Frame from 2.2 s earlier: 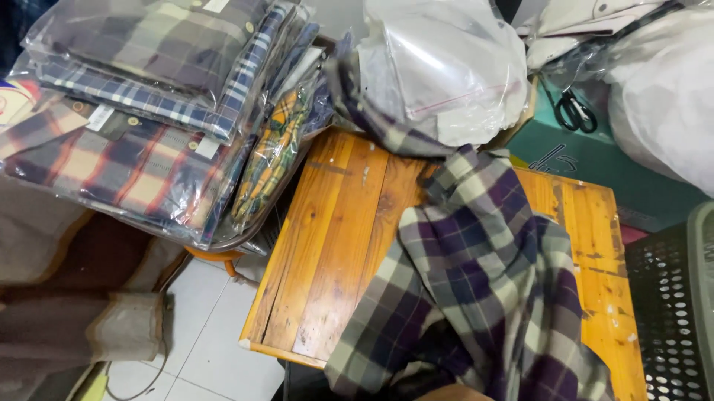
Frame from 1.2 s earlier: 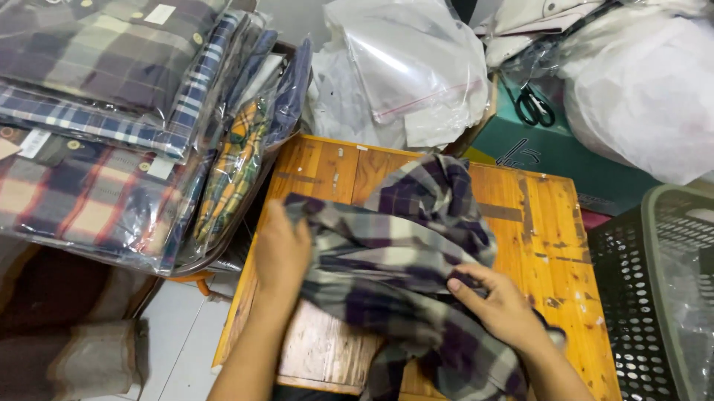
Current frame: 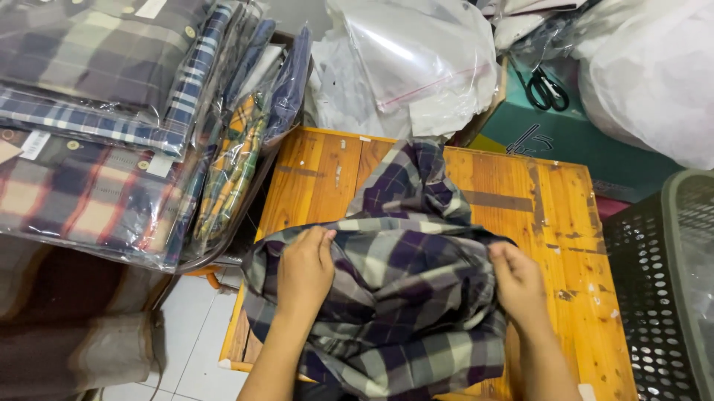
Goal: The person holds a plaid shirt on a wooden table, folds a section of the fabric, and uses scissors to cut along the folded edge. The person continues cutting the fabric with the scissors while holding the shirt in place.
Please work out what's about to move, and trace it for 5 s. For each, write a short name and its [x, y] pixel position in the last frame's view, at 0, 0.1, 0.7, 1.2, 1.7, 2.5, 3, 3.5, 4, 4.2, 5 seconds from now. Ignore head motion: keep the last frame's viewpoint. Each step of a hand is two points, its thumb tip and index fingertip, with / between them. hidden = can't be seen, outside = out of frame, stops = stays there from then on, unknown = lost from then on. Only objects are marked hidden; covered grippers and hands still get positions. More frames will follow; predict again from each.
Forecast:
purple and grey plaid shirt: [396, 278] [399, 278] [405, 276] [402, 278] [406, 266] [403, 227] [402, 235] [400, 231] [403, 217] [402, 220] [402, 225]
left hand: [330, 235]/[327, 247] [334, 237]/[330, 234] [388, 276]/[385, 295] [380, 276]/[374, 300] [410, 261]/[400, 280] [410, 214]/[427, 224] [419, 237]/[423, 229] [415, 233]/[425, 221] [418, 245]/[421, 222] [414, 246]/[423, 218] [415, 234]/[426, 227]
right hand: [495, 250]/[487, 265] [482, 244]/[478, 259] [473, 245]/[464, 241] [422, 291]/[433, 282] [449, 244]/[444, 242] [427, 215]/[420, 214] [427, 219]/[422, 219] [427, 219]/[422, 219] [426, 230]/[421, 223] [423, 228]/[419, 223] [419, 226]/[414, 225]

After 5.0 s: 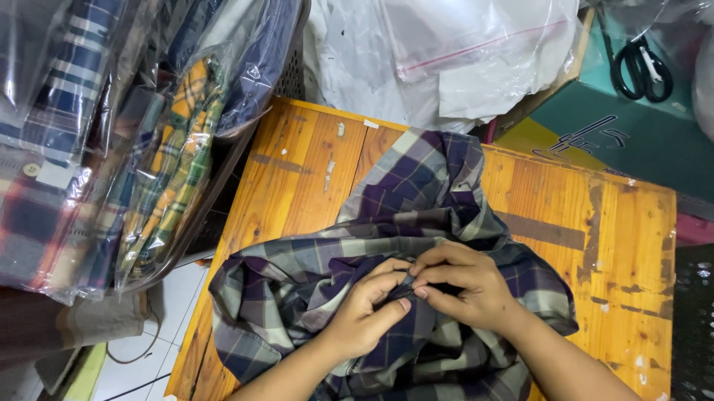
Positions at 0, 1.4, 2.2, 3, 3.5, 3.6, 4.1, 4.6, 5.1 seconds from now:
purple and grey plaid shirt: [394, 281] [394, 280] [392, 280] [360, 326] [340, 353] [343, 352] [352, 336] [349, 356] [352, 365]
left hand: [410, 298]/[427, 288] [405, 314]/[411, 273] [399, 316]/[417, 266] [248, 306]/[260, 267] [297, 369]/[337, 381] [316, 392]/[349, 391] outside outside outside
right hand: [418, 289]/[411, 283] [426, 292]/[421, 262] [427, 280]/[421, 258] [425, 350]/[415, 334] outside outside outside outside outside

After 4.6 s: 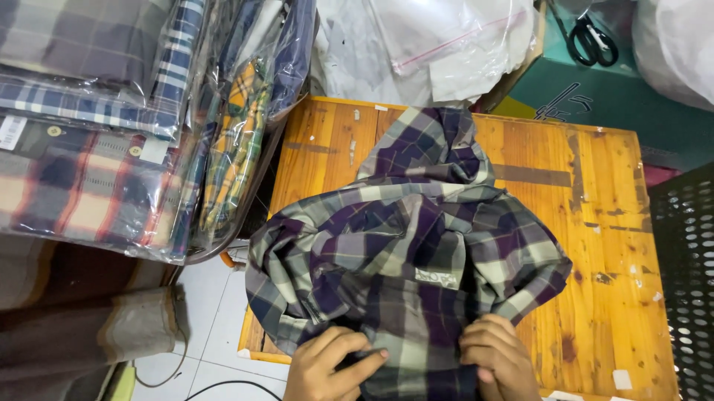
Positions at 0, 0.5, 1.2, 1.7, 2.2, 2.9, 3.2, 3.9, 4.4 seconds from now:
purple and grey plaid shirt: [404, 262] [411, 260] [414, 254] [414, 257] [416, 261] [417, 230] [419, 218] [419, 222] [416, 224]
left hand: [359, 352]/[381, 355] [344, 339]/[381, 342] [393, 247]/[382, 226] [396, 273]/[400, 250] [394, 270]/[396, 237] [488, 215]/[484, 202] [463, 202]/[473, 201] [468, 220]/[460, 215] [455, 215]/[473, 210]
right hand: [482, 375]/[462, 361] [494, 380]/[458, 351] [498, 202]/[479, 212] [491, 208]/[479, 190] [481, 222]/[482, 189] [492, 196]/[485, 194] [485, 200]/[480, 205] [473, 228]/[473, 211] [479, 213]/[481, 210]

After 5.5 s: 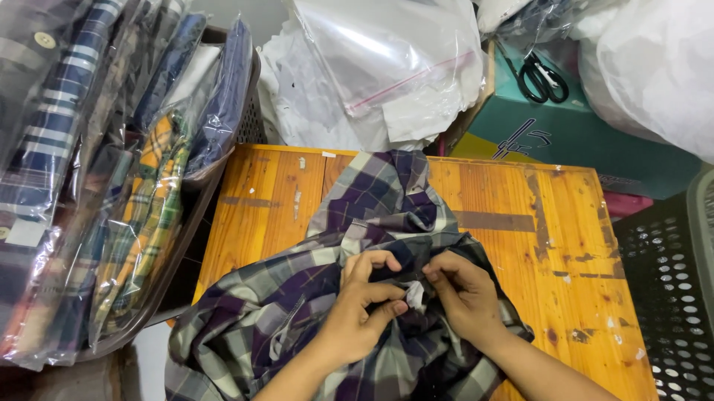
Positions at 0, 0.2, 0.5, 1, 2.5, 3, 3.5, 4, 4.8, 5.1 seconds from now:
left hand: [409, 302]/[404, 312] [407, 299]/[401, 306] [407, 300]/[405, 307] [416, 314]/[396, 313] [405, 320]/[420, 305] [411, 315]/[414, 302] [407, 306]/[401, 311] [403, 308]/[396, 310] [408, 306]/[400, 307] [411, 312]/[403, 312]
right hand: [434, 272]/[426, 275] [433, 273]/[425, 273] [426, 290]/[433, 270] [432, 289]/[432, 280] [406, 305]/[411, 298] [409, 304]/[414, 296] [416, 293]/[418, 290] [421, 295]/[426, 288] [415, 292]/[419, 291] [440, 267]/[440, 272]

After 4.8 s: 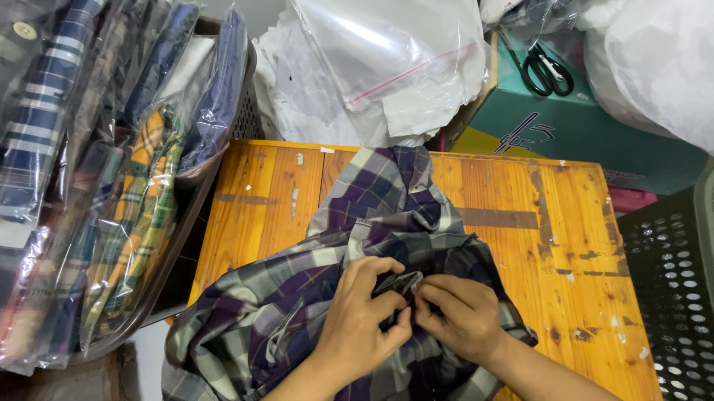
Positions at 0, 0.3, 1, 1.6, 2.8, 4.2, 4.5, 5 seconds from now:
left hand: [409, 308]/[401, 308] [412, 313]/[404, 313] [369, 303]/[350, 304] [354, 283]/[328, 284] [370, 298]/[393, 314] [396, 319]/[394, 283] [389, 314]/[394, 293] [381, 307]/[387, 295]
right hand: [416, 293]/[420, 291] [442, 267]/[442, 272] [453, 272]/[442, 260] [421, 341]/[402, 336] [425, 307]/[419, 305] [432, 289]/[427, 286] [440, 298]/[434, 294] [444, 292]/[439, 290]

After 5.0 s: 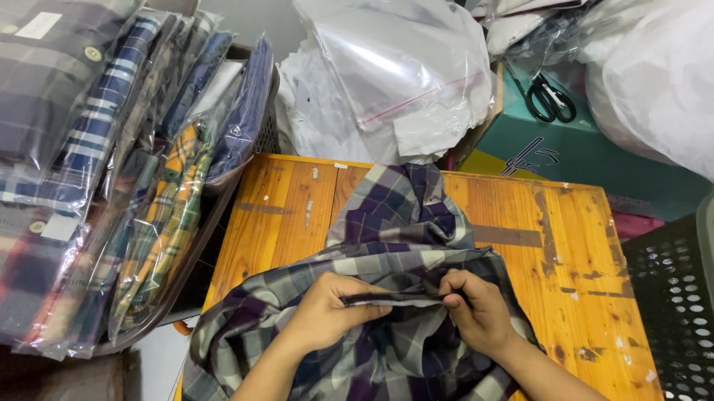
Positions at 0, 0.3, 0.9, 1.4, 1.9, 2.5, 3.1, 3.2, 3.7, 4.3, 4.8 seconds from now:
left hand: [389, 310]/[395, 300] [384, 305]/[390, 293] [385, 295]/[399, 285] [387, 297]/[401, 291] [389, 300]/[406, 304] [386, 304]/[407, 307] [396, 305]/[403, 300] [396, 305]/[405, 301] [391, 304]/[397, 295] [388, 302]/[397, 290] [390, 318]/[400, 320]
right hand: [449, 299]/[444, 299] [429, 311]/[430, 301] [438, 299]/[446, 282] [440, 297]/[453, 278] [446, 292]/[453, 285] [449, 290]/[452, 297] [450, 286]/[450, 293] [448, 287]/[446, 294] [448, 294]/[459, 296] [443, 291]/[443, 291] [442, 296]/[440, 298]

